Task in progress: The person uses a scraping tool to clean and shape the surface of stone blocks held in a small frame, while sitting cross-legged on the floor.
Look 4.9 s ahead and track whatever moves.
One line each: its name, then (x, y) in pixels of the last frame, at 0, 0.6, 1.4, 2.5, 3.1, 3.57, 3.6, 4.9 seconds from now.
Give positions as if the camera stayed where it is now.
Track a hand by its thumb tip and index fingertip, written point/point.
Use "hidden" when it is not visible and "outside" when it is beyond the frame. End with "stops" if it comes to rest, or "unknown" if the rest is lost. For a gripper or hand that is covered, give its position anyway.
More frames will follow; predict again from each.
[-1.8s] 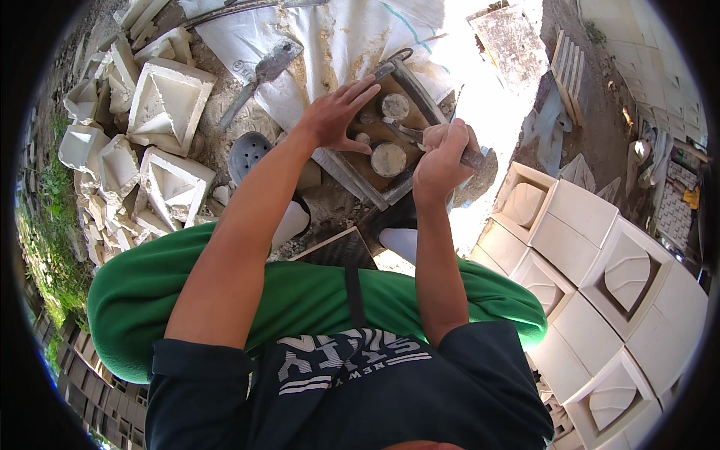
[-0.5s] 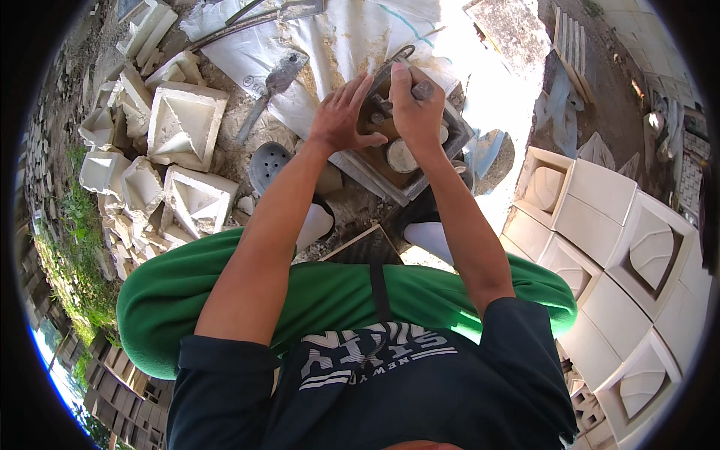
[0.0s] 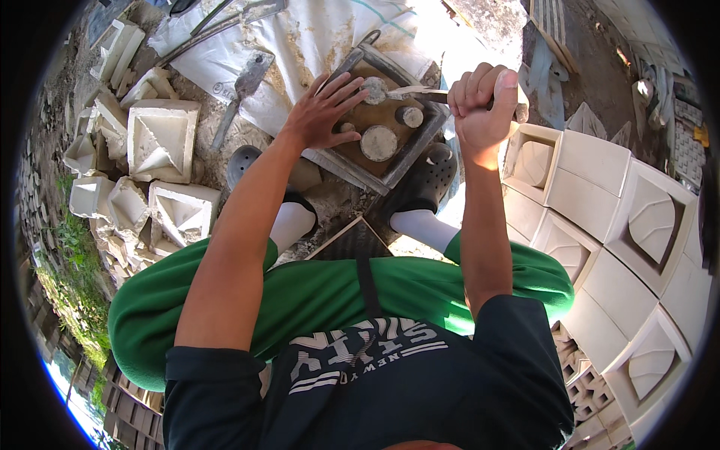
metal hammer-like tamping tool: (450, 98) (443, 106) (432, 96) (426, 94) (429, 95) (420, 92) (426, 92) (413, 94)
right hand: (509, 72)/(483, 101) (451, 69)/(447, 103) (439, 65)/(438, 94) (425, 66)/(425, 95) (425, 65)/(424, 92) (426, 61)/(423, 86) (431, 64)/(427, 89) (421, 70)/(422, 95)

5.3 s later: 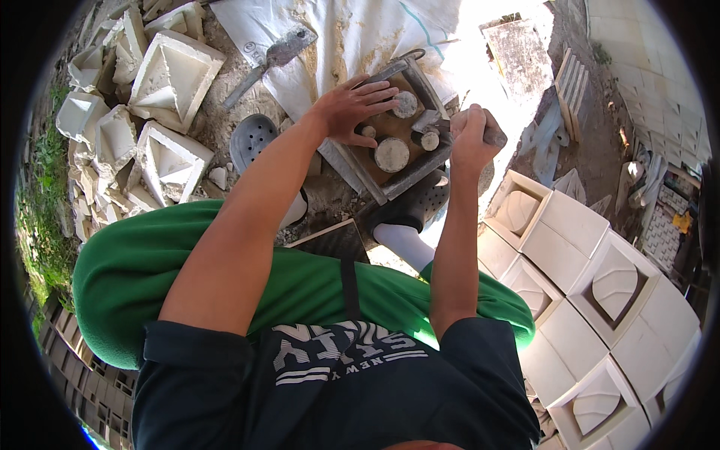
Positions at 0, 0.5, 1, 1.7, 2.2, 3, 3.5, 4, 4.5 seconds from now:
metal hammer-like tamping tool: (454, 128) (449, 117) (474, 112) (470, 127) (476, 146) (471, 142) (466, 130) (471, 118) (459, 94)
right hand: (469, 102)/(457, 124) (454, 94)/(451, 118) (490, 84)/(474, 113) (482, 103)/(473, 121) (486, 130)/(476, 143) (479, 130)/(472, 145) (474, 116)/(468, 134) (467, 103)/(470, 124) (455, 75)/(454, 96)

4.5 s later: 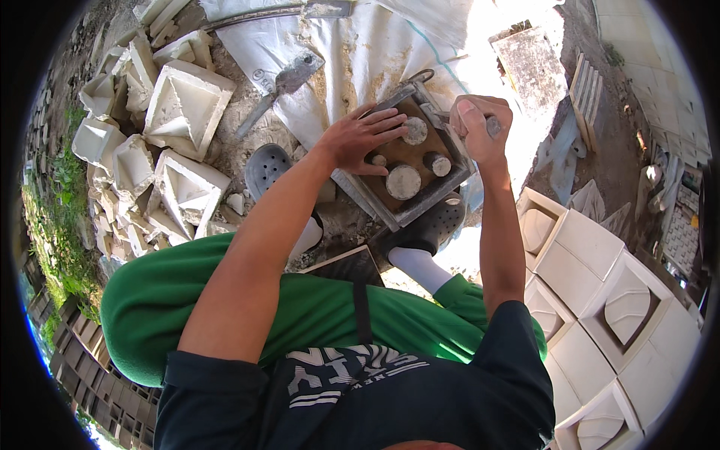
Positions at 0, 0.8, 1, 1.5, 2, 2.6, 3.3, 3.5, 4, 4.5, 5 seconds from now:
metal hammer-like tamping tool: (464, 121) (471, 139) (471, 151) (471, 156) (482, 162) (475, 158) (482, 150) (477, 142) (472, 141) (473, 146) (480, 155)
right hand: (459, 103)/(460, 123) (480, 124)/(479, 149) (484, 138)/(481, 162) (488, 146)/(483, 168) (490, 148)/(481, 168) (492, 145)/(488, 171) (500, 135)/(493, 164) (487, 126)/(480, 154) (473, 115)/(466, 143) (470, 114)/(456, 117) (478, 130)/(470, 151)

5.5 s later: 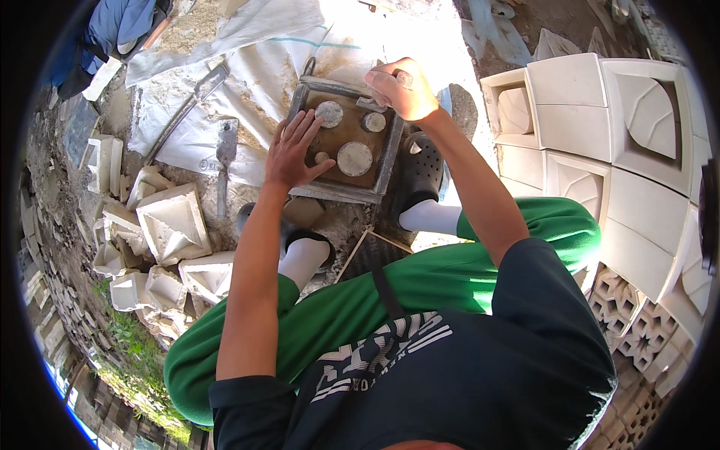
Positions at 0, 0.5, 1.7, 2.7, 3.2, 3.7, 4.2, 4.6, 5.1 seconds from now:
metal hammer-like tamping tool: (385, 92) (397, 88) (361, 92) (368, 87) (366, 87) (362, 93) (356, 111) (368, 117) (364, 113)
right hand: (365, 75)/(382, 99) (385, 77)/(391, 98) (356, 61)/(372, 87) (375, 45)/(392, 74) (369, 50)/(386, 77) (367, 54)/(382, 82) (358, 74)/(372, 105) (367, 80)/(383, 109) (367, 80)/(384, 108)

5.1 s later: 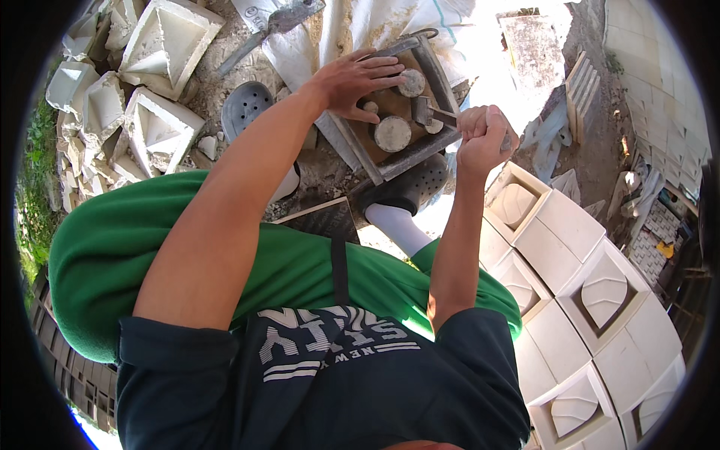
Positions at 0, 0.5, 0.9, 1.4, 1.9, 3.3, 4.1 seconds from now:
metal hammer-like tamping tool: (462, 124) (460, 127) (465, 135) (461, 132) (447, 130) (429, 119) (428, 120)
right hand: (492, 109)/(479, 137) (489, 116)/(477, 141) (482, 113)/(465, 137) (476, 115)/(460, 142) (471, 119)/(460, 146) (448, 117)/(447, 134) (445, 126)/(443, 135)

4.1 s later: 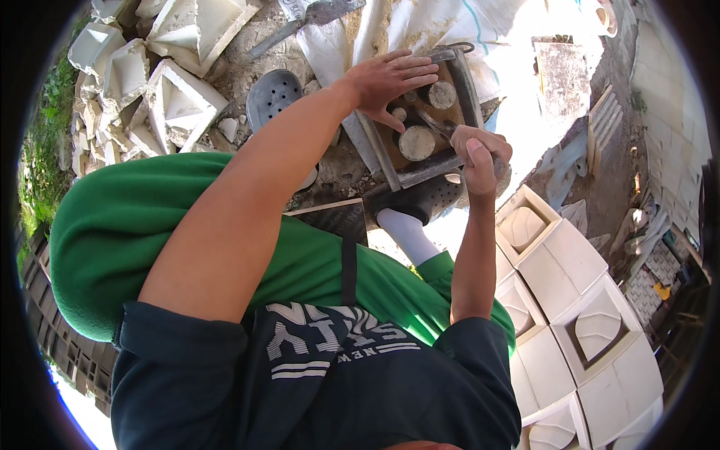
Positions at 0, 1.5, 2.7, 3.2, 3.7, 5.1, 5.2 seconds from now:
metal hammer-like tamping tool: (456, 135) (477, 150) (500, 139) (491, 143) (484, 150) (472, 151) (470, 154)
right hand: (472, 144)/(468, 152) (505, 149)/(491, 170) (528, 127)/(511, 146) (518, 129)/(501, 150) (511, 137)/(493, 157) (497, 154)/(486, 175) (498, 158)/(487, 178)

